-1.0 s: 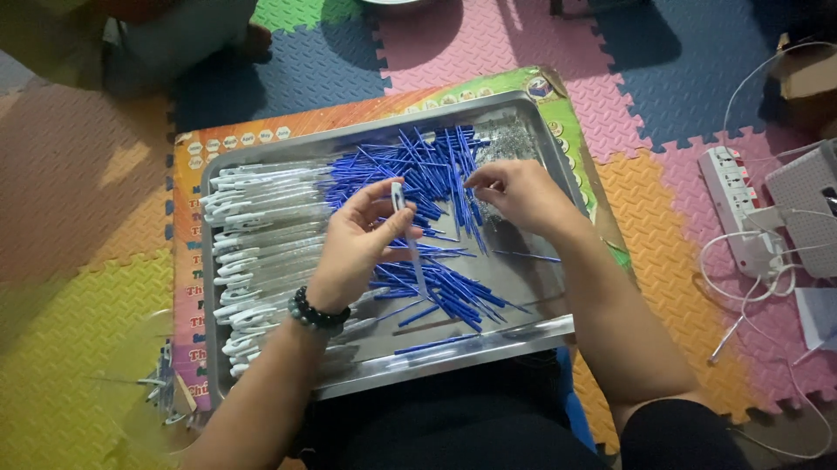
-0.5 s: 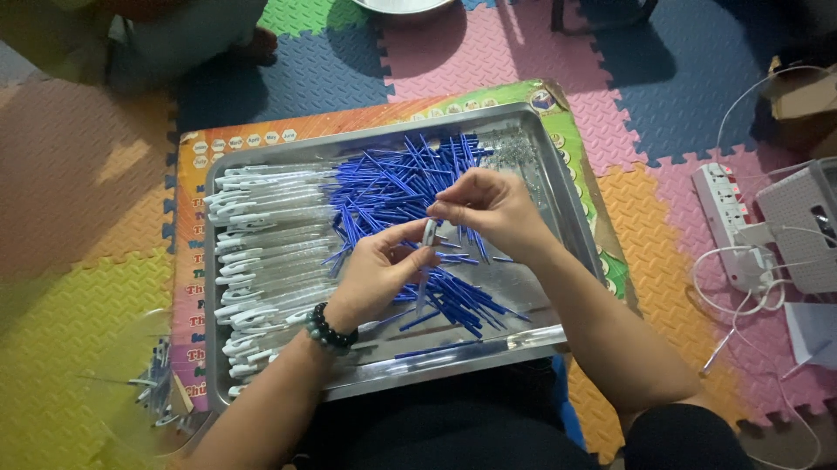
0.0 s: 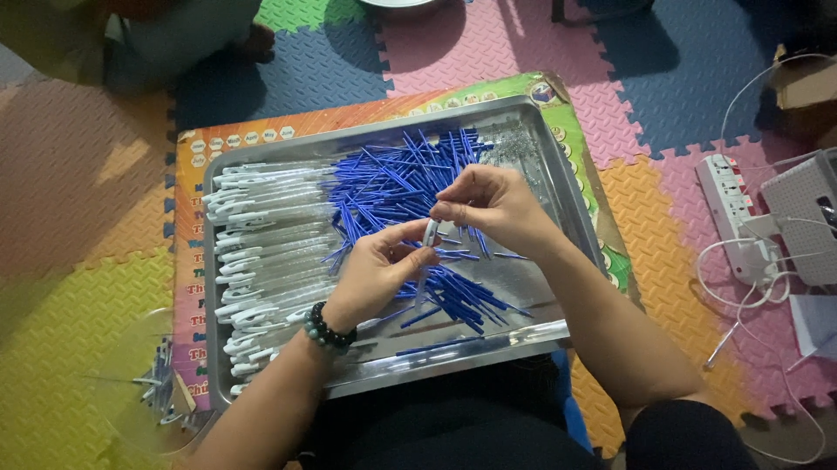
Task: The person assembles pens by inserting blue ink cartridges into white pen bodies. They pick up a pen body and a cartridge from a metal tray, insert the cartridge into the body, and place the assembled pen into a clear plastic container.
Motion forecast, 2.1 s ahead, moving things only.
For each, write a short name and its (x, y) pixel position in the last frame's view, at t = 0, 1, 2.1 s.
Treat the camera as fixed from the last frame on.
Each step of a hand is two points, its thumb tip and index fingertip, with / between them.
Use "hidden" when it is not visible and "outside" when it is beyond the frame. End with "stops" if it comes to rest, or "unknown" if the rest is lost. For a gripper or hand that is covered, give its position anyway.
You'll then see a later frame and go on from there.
white and clear pen body: (425, 260) (419, 261) (420, 244)
left hand: (434, 254)/(435, 217) (425, 239)/(421, 212) (424, 218)/(418, 192)
right hand: (432, 212)/(437, 200) (461, 212)/(464, 201) (427, 170)/(426, 153)

